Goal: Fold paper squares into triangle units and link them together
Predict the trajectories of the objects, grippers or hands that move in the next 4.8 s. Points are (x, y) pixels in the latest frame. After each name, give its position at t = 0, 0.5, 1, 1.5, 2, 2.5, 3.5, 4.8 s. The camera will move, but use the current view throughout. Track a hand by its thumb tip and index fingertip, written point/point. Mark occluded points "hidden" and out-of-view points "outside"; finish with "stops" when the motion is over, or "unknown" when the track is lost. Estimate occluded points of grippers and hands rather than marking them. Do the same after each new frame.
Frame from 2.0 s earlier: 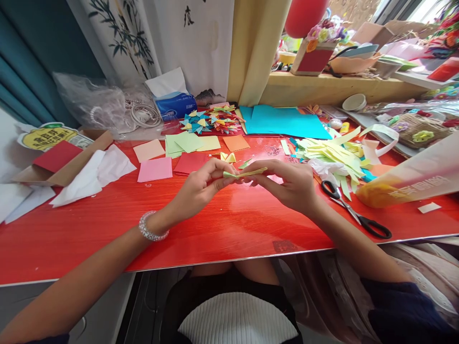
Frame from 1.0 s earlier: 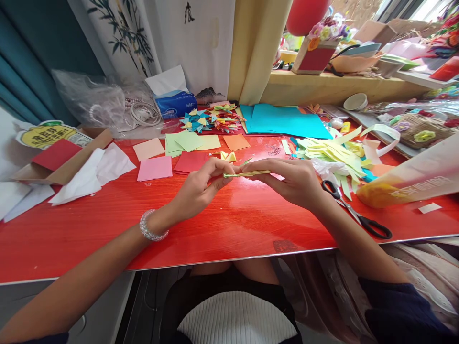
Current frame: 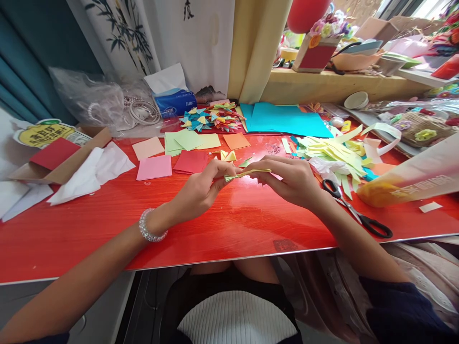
light green paper triangle unit: (229, 178) (231, 175) (231, 172) (226, 178) (228, 182) (226, 182) (214, 178) (225, 181)
yellow paper triangle unit: (255, 171) (252, 174) (244, 175) (235, 176) (233, 179) (230, 179) (225, 166) (227, 167)
peach paper triangle unit: hidden hidden hidden hidden (232, 167) (232, 167) hidden (252, 160)
left hand: (228, 182)/(235, 176) (231, 180)/(235, 174) (236, 174)/(233, 177) (234, 173)/(233, 185) (232, 177)/(230, 188) (231, 176)/(227, 187) (224, 166)/(224, 170) (233, 172)/(232, 173)
right hand: (255, 172)/(243, 173) (252, 176)/(242, 175) (241, 168)/(247, 187) (236, 168)/(242, 187) (233, 173)/(240, 193) (231, 174)/(235, 191) (233, 168)/(231, 165) (246, 165)/(243, 160)

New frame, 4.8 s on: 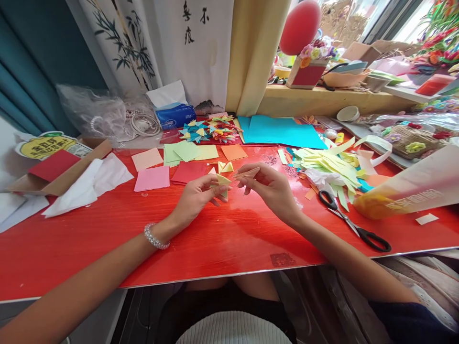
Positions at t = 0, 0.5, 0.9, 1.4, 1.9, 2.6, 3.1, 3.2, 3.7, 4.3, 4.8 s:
light green paper triangle unit: (222, 194) hidden hidden hidden (221, 197) (219, 204) (218, 205) (218, 205) (221, 197) (222, 199) (216, 204)
yellow paper triangle unit: (224, 180) (224, 181) (224, 183) (223, 184) (226, 184) (225, 189) (224, 190) (225, 190) (228, 183) (230, 185) (224, 190)
peach paper triangle unit: (247, 174) (246, 178) (243, 182) (242, 188) (243, 183) (236, 185) (235, 188) (235, 188) (239, 182) (242, 186) (234, 191)
left hand: (229, 185)/(229, 186) (228, 186)/(230, 190) (227, 187)/(231, 189) (225, 188)/(230, 187) (226, 189)/(228, 193) (225, 188)/(223, 197) (226, 190)/(224, 200) (226, 190)/(223, 201) (227, 187)/(223, 188) (229, 191)/(223, 199) (228, 193)/(222, 198)
right hand: (242, 179)/(239, 174) (239, 181)/(237, 180) (238, 186)/(234, 185) (241, 191)/(234, 188) (238, 185)/(235, 188) (232, 186)/(231, 196) (229, 189)/(228, 196) (229, 189)/(229, 197) (236, 180)/(233, 189) (233, 186)/(235, 189) (234, 175)/(231, 184)

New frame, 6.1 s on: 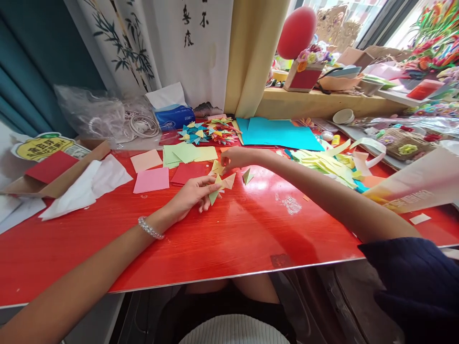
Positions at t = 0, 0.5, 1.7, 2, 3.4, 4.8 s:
light green paper triangle unit: (214, 196) (211, 197) (223, 208) (224, 205) hidden hidden
yellow paper triangle unit: (219, 183) (218, 182) (215, 203) (216, 202) hidden hidden
peach paper triangle unit: (229, 181) (230, 183) (227, 183) (224, 184) (228, 190) (229, 192)
yellow paper triangle unit: (222, 168) (235, 165) (246, 182) (246, 183) (250, 189) (248, 195)
left hand: (223, 184)/(220, 189) (223, 182)/(218, 189) (230, 189)/(227, 182) (230, 189)/(229, 191) (230, 193)/(235, 188) (229, 195)/(234, 191)
right hand: (225, 172)/(223, 166) (236, 173)/(244, 175) (242, 185)/(238, 181) (241, 187)/(239, 181) (243, 193)/(241, 189) (244, 197)/(239, 196)

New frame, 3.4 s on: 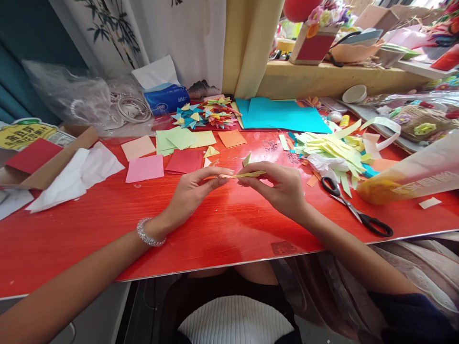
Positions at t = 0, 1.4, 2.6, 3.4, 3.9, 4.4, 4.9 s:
left hand: (228, 180)/(233, 175) (226, 183)/(233, 178) (227, 183)/(236, 179) (228, 186)/(238, 179) (227, 186)/(238, 181) (228, 186)/(237, 182) (230, 185)/(238, 185)
right hand: (243, 180)/(240, 175) (243, 184)/(238, 183) (248, 182)/(238, 184) (244, 181)/(239, 180) stops

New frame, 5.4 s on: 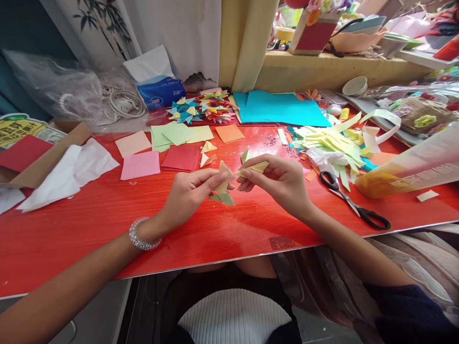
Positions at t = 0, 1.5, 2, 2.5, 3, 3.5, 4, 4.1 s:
light green paper triangle unit: (227, 199) (223, 204) (223, 205) (221, 209) (226, 198) (225, 198) (229, 201) (230, 200)
yellow paper triangle unit: (215, 196) (214, 200) (214, 201) (212, 205) (216, 190) stops
peach paper triangle unit: (224, 171) (222, 173) (222, 175) (218, 187) (215, 178) (215, 177) (216, 183) (215, 182)
yellow paper triangle unit: (254, 169) (239, 172) (237, 175) (233, 178) (224, 169) (224, 169) (221, 169) (220, 168)
left hand: (227, 177)/(234, 183) (227, 176)/(227, 190) (228, 177)/(221, 195) (228, 178)/(224, 189) (226, 178)/(216, 170) (226, 178)/(219, 167) (226, 173)/(224, 178) (227, 173)/(225, 176)
right hand: (244, 173)/(242, 173) (233, 174)/(234, 186) (231, 178)/(234, 187) (227, 180)/(232, 192) (250, 157)/(248, 141) (244, 166)/(242, 161) (244, 164)/(244, 164) (243, 161)/(246, 159)

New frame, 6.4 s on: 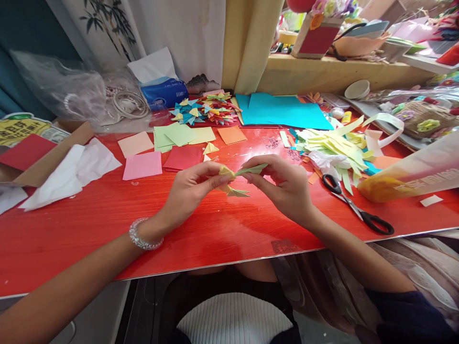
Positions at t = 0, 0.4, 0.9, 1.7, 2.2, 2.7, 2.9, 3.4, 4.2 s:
light green paper triangle unit: (238, 193) (237, 195) (237, 208) (228, 214) (226, 212) (234, 197) (234, 195) (234, 195) (233, 201)
yellow paper triangle unit: (226, 189) (225, 192) (223, 202) (214, 207) (210, 207) (219, 198) stops
peach paper triangle unit: hidden hidden (222, 192) (212, 197) (208, 196) (209, 190) (209, 190) (209, 189) (211, 187)
yellow paper triangle unit: (226, 172) (227, 173) (226, 175) (218, 178) (212, 178) (212, 181) (211, 182) (211, 180) (214, 178)
light green paper triangle unit: (252, 170) (250, 170) (242, 174) (230, 180) (223, 179) (217, 167) (217, 167) (218, 167) (223, 166)
peach paper triangle unit: (207, 159) (207, 159) (207, 159) (207, 159) (205, 158) (236, 156) (238, 165) (238, 158) (243, 150)
left hand: (231, 177)/(231, 177) (231, 179)/(233, 175) (232, 179)/(230, 187) (233, 184)/(226, 190) (226, 185)/(221, 176) (220, 170)/(217, 168) (218, 169)/(215, 167) (219, 167)/(221, 167) (223, 167)/(222, 165)
right hand: (246, 175)/(244, 171) (244, 176)/(240, 166) (237, 176)/(239, 190) (242, 159)/(238, 172) (210, 162)/(206, 166) (235, 159)/(236, 159) (231, 166)/(229, 152) (236, 156)/(226, 159) (241, 149)/(237, 155)

